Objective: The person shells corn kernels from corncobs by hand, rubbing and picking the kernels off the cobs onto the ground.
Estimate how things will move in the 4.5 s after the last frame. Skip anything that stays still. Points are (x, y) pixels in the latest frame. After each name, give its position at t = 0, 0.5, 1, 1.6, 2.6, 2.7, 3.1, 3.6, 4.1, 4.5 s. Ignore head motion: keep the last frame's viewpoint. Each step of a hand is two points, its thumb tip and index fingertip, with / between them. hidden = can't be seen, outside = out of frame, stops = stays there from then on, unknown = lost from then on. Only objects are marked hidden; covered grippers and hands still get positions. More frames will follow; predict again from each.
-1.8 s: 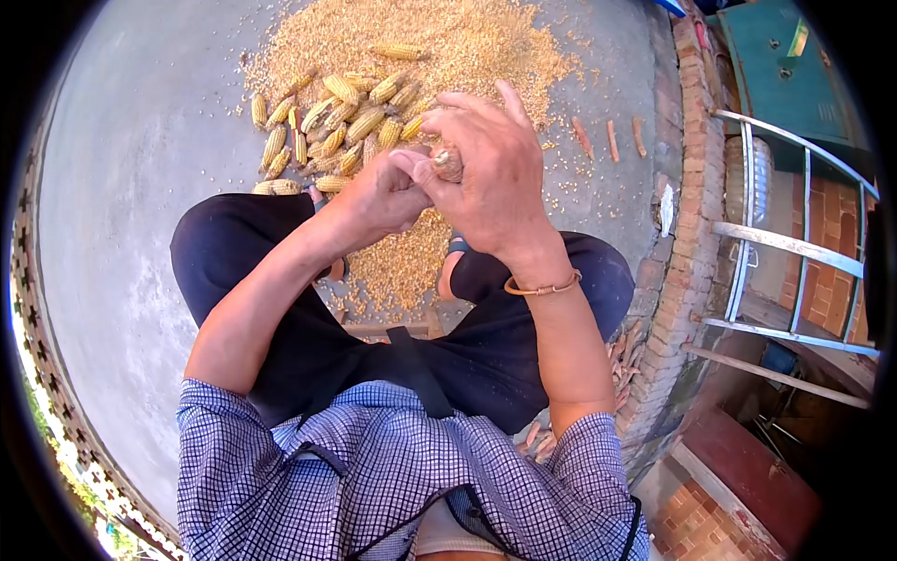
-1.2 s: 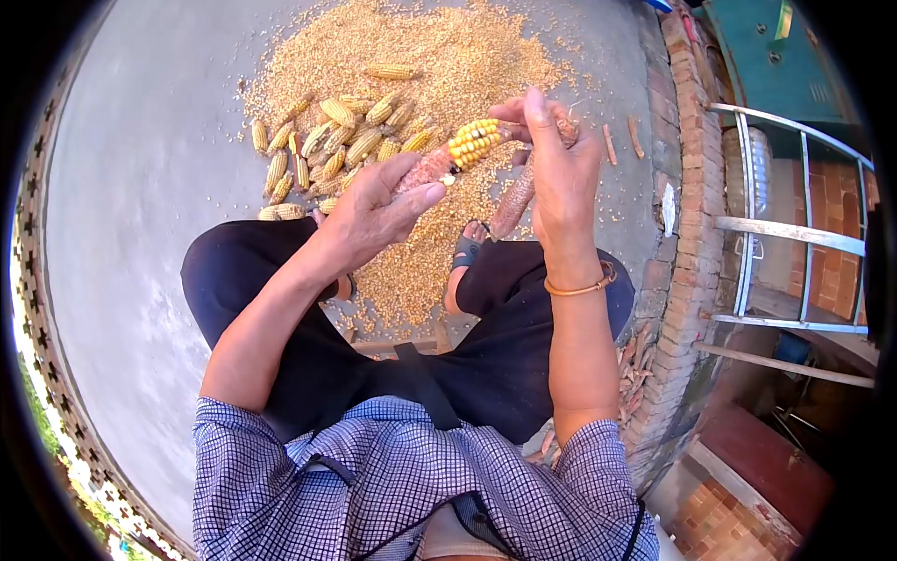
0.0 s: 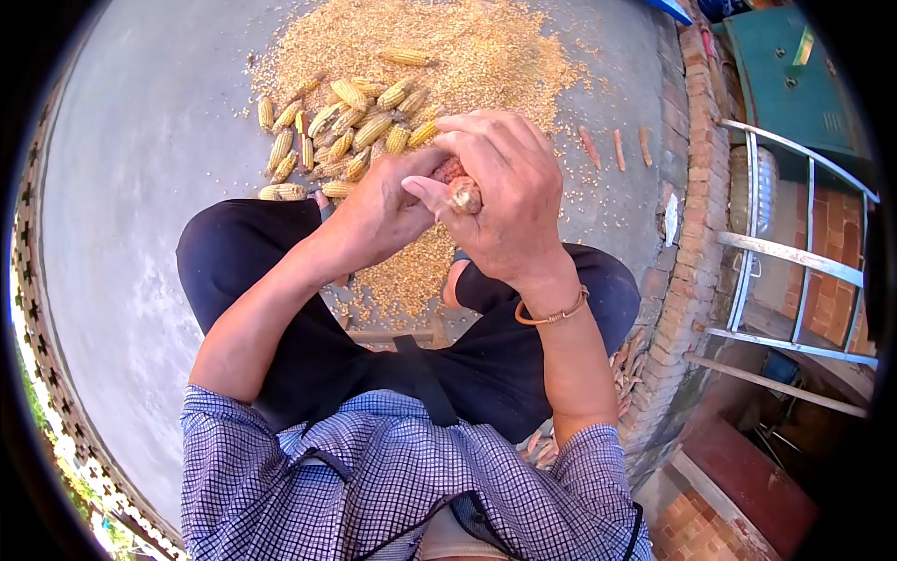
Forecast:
partly shelled corncob with yellow kernels: (446, 171) (464, 191) (460, 142) (453, 149) (440, 156) (434, 156) (440, 175) (450, 151) stops
bare reddish corncob: (464, 196) (492, 222) (531, 201) (519, 200) (514, 200) (515, 198) (498, 167) (505, 181) (506, 106) (469, 129)
left hand: (455, 194)/(461, 170) (463, 214)/(458, 191) (468, 169)/(468, 163) (449, 151)/(461, 158) (457, 189)/(441, 144) (451, 190)/(436, 149) (446, 194)/(434, 170) (448, 170)/(424, 156) (446, 177)/(433, 160) (444, 184)/(446, 149)
right hand: (416, 182)/(453, 152) (459, 111)/(467, 149) (528, 104)/(504, 120) (484, 137)/(475, 114) (497, 135)/(472, 114) (502, 126)/(478, 105) (452, 135)/(466, 124) (481, 89)/(477, 108) (465, 81)/(468, 99) (434, 106)/(450, 115)

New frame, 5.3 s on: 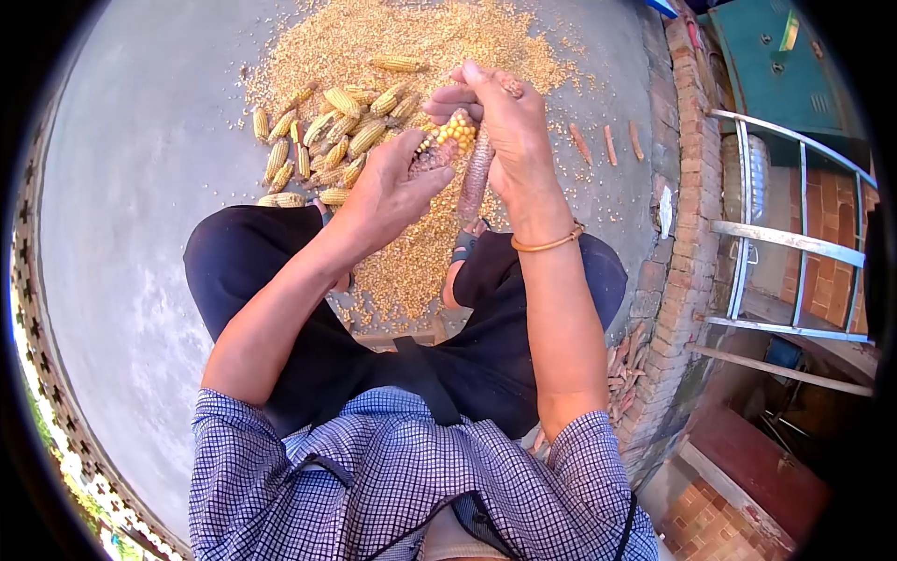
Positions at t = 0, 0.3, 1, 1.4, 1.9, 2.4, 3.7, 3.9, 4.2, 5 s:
partly shelled corncob with yellow kernels: (440, 147) (442, 162) (452, 155) (452, 173) (438, 182) (454, 166) (437, 170) (443, 172) (443, 156) (438, 163)
bare reddish corncob: (479, 165) (481, 186) (486, 180) (486, 198) (453, 211) (489, 190) (510, 194) (512, 195) (504, 194) (501, 195)
left hand: (452, 170)/(442, 158) (455, 186)/(453, 153) (458, 177)/(453, 147) (452, 199)/(451, 173) (446, 192)/(445, 168) (467, 191)/(466, 165) (439, 135)/(457, 170) (446, 140)/(464, 166) (455, 156)/(461, 163) (458, 172)/(446, 170)
right hand: (469, 66)/(456, 78) (452, 96)/(443, 112) (485, 82)/(460, 96) (467, 102)/(453, 111) (440, 109)/(430, 118) (493, 88)/(467, 101) (490, 119)/(467, 116) (492, 122)/(471, 116) (482, 126)/(469, 127) (480, 133)/(467, 123)

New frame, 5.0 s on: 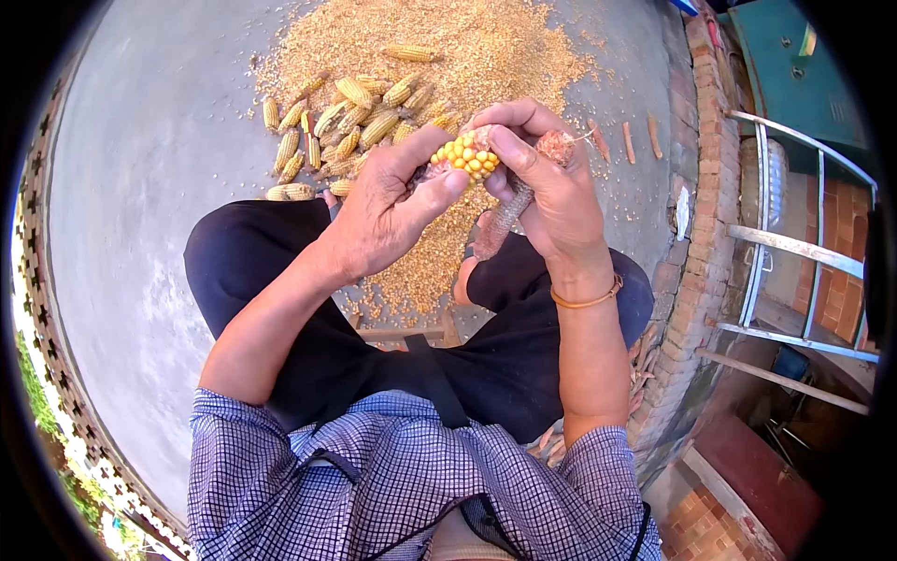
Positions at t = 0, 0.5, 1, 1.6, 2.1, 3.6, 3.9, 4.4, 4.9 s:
partly shelled corncob with yellow kernels: (448, 163) (449, 164) (430, 145) (458, 159) (459, 150) (466, 151) (437, 145) (441, 132) (447, 133)
bare reddish corncob: (516, 201) (508, 193) (481, 212) (493, 210) (483, 206) (489, 205) (486, 201) (497, 209) (488, 211)
left hand: (470, 174)/(457, 169) (449, 155)/(470, 143) (453, 162)/(460, 106) (457, 178)/(477, 113) (444, 176)/(462, 114) (456, 178)/(470, 114) (447, 178)/(457, 95) (453, 172)/(452, 102) (457, 151)/(457, 106)
right hand: (495, 131)/(481, 120) (498, 116)/(480, 103) (459, 142)/(453, 114) (478, 160)/(461, 122) (470, 151)/(451, 128) (473, 156)/(457, 134) (468, 151)/(456, 111) (481, 149)/(465, 108) (485, 133)/(472, 103)

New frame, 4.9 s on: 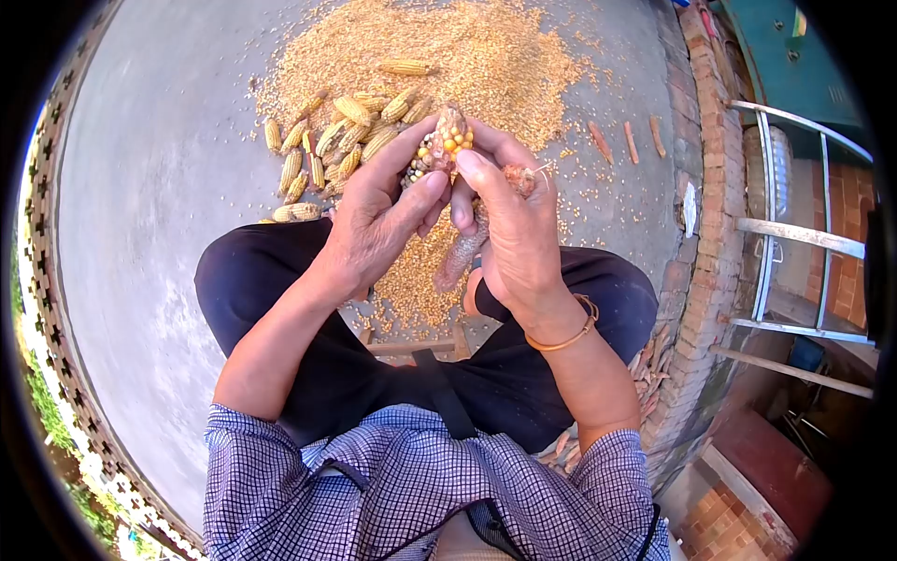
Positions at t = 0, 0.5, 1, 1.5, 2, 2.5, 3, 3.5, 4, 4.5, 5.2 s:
partly shelled corncob with yellow kernels: (432, 156) (436, 163) (438, 172) (415, 183) (427, 198) (432, 185) (445, 173) (427, 191) (425, 194) (425, 204) (457, 211)
bare reddish corncob: (476, 231) (478, 230) (486, 236) (501, 230) (484, 234) (484, 234) (486, 237) (489, 239) (499, 237) (497, 240) (485, 252)
left hand: (442, 174)/(443, 127) (449, 187)/(448, 117) (454, 191)/(458, 121) (399, 135)/(448, 150) (432, 166)/(456, 159) (455, 195)/(462, 153) (451, 189)/(454, 131) (424, 167)/(458, 141) (420, 144)/(453, 165) (422, 151)/(454, 173) (453, 175)/(478, 166)
right hand: (468, 155)/(455, 123) (477, 157)/(456, 129) (477, 171)/(457, 140) (474, 154)/(463, 143) (449, 164)/(440, 146) (467, 188)/(444, 139) (470, 197)/(450, 126) (463, 181)/(444, 128) (464, 161)/(456, 134) (462, 158)/(445, 135) (459, 163)/(453, 157)

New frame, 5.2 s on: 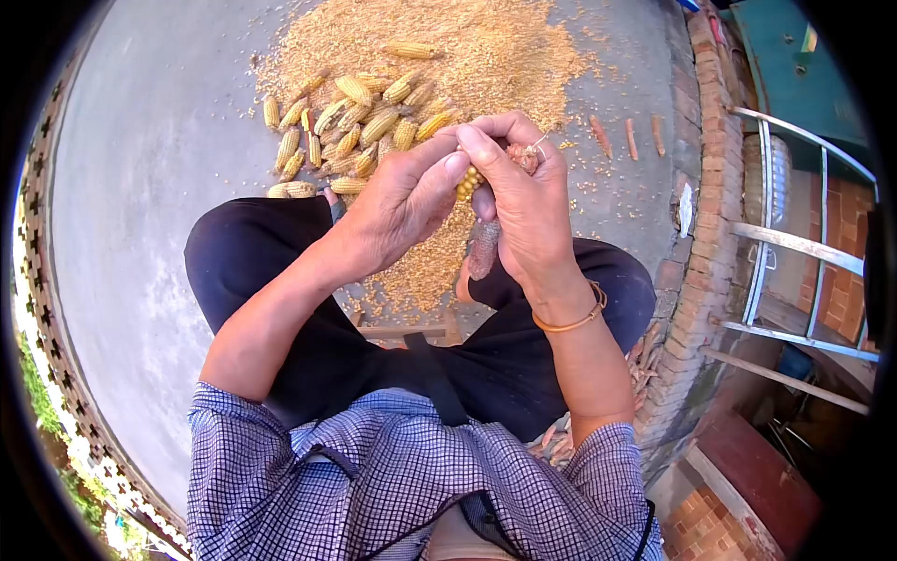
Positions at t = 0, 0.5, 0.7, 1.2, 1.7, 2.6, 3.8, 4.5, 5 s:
partly shelled corncob with yellow kernels: (464, 184) (443, 176) (440, 178) (454, 160) (443, 148) (444, 187) (445, 186) (425, 198) (434, 197)
left hand: (463, 146)/(486, 141) (447, 132)/(473, 124) (433, 126)/(466, 128) (464, 156)/(481, 130) (464, 142)/(479, 123) (448, 133)/(468, 188) (455, 144)/(479, 164) (432, 111)/(469, 179) (476, 177)/(481, 181)
right hand: (469, 136)/(462, 130) (469, 141)/(447, 114) (462, 146)/(446, 114) (478, 139)/(455, 116) (469, 134)/(453, 122) (468, 141)/(458, 135) (475, 132)/(462, 129) (478, 132)/(467, 127) (465, 138)/(468, 143)

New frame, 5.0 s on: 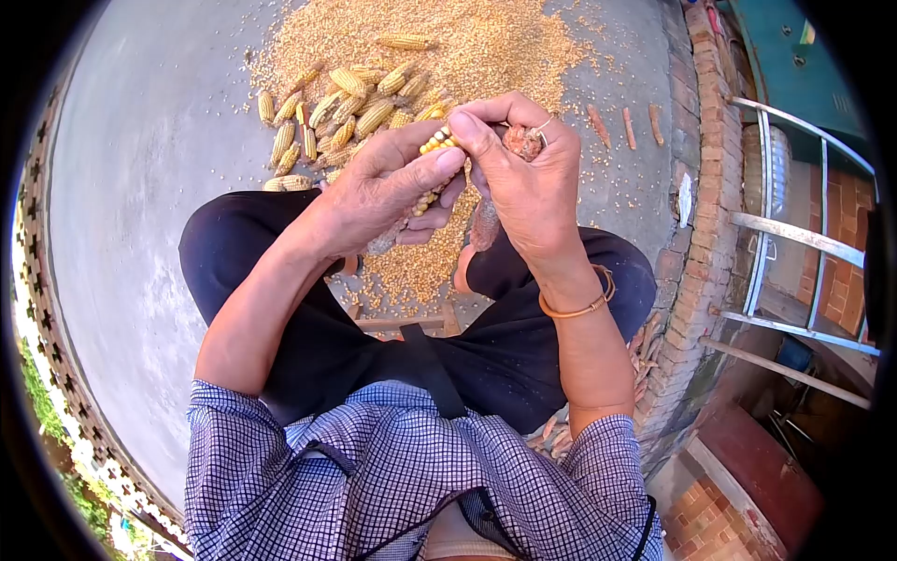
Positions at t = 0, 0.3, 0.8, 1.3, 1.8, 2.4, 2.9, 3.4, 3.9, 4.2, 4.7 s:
partly shelled corncob with yellow kernels: (425, 182) (438, 165) (411, 173) (414, 169) (418, 171) (424, 171) (417, 149) (419, 171) (415, 178) (415, 193) (483, 179)
bare reddish corncob: (492, 205) (494, 203) (497, 199) (496, 195) (496, 192) (502, 185) (489, 173) (491, 178) (493, 185) (502, 165) (535, 167)
left hand: (467, 160)/(473, 166) (470, 173)/(477, 168) (419, 110)/(459, 143) (422, 103)/(464, 133) (420, 106)/(459, 138) (426, 126)/(453, 139) (431, 159)/(447, 117) (414, 113)/(444, 114) (429, 120)/(462, 150) (420, 113)/(467, 149) (376, 85)/(462, 122)
right hand: (456, 121)/(459, 127) (480, 106)/(462, 116) (470, 116)/(455, 103) (476, 109)/(467, 99) (477, 110)/(470, 103) (480, 117)/(478, 108) (476, 120)/(469, 100) (470, 123)/(462, 105) (460, 125)/(461, 119) (449, 129)/(449, 126) (538, 96)/(523, 83)

